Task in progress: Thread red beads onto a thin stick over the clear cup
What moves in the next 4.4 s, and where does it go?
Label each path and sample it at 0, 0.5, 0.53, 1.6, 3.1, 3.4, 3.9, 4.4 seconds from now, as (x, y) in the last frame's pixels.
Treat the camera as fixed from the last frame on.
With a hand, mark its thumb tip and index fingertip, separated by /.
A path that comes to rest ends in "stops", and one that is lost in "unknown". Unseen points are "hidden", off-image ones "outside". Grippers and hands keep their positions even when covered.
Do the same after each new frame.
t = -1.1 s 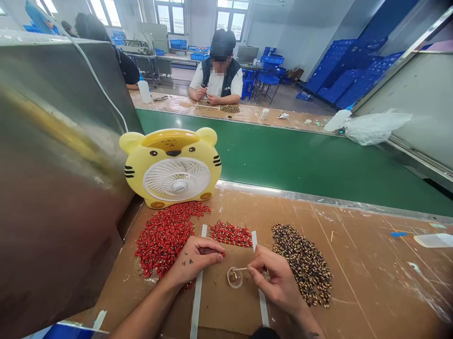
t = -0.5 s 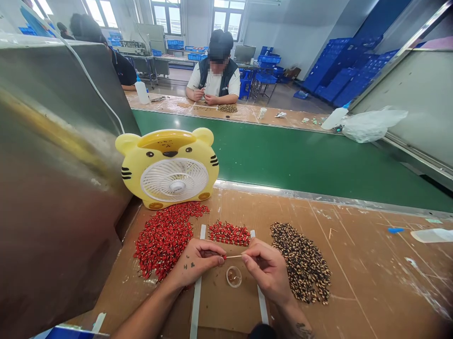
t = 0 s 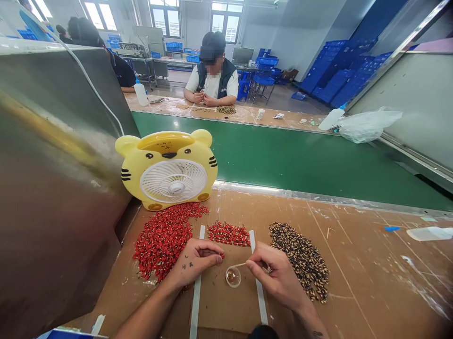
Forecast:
thin wooden stick: (239, 266) (233, 275) stops
black and gold bead: hidden (271, 231) (271, 231) (223, 253) (224, 253) hidden hidden hidden
left hand: (223, 260)/(223, 256) (222, 260)/(223, 257) (222, 260)/(223, 257) (222, 258)/(222, 254) (221, 255)/(227, 251) (211, 234)/(219, 234) (190, 217)/(197, 216) (189, 225)/(191, 230)
right hand: (245, 260)/(252, 273) (277, 234)/(271, 236) (277, 234)/(271, 237) (226, 255)/(223, 257) (226, 256)/(221, 256) (245, 241)/(240, 240) (245, 245)/(240, 249) (244, 257)/(240, 261)

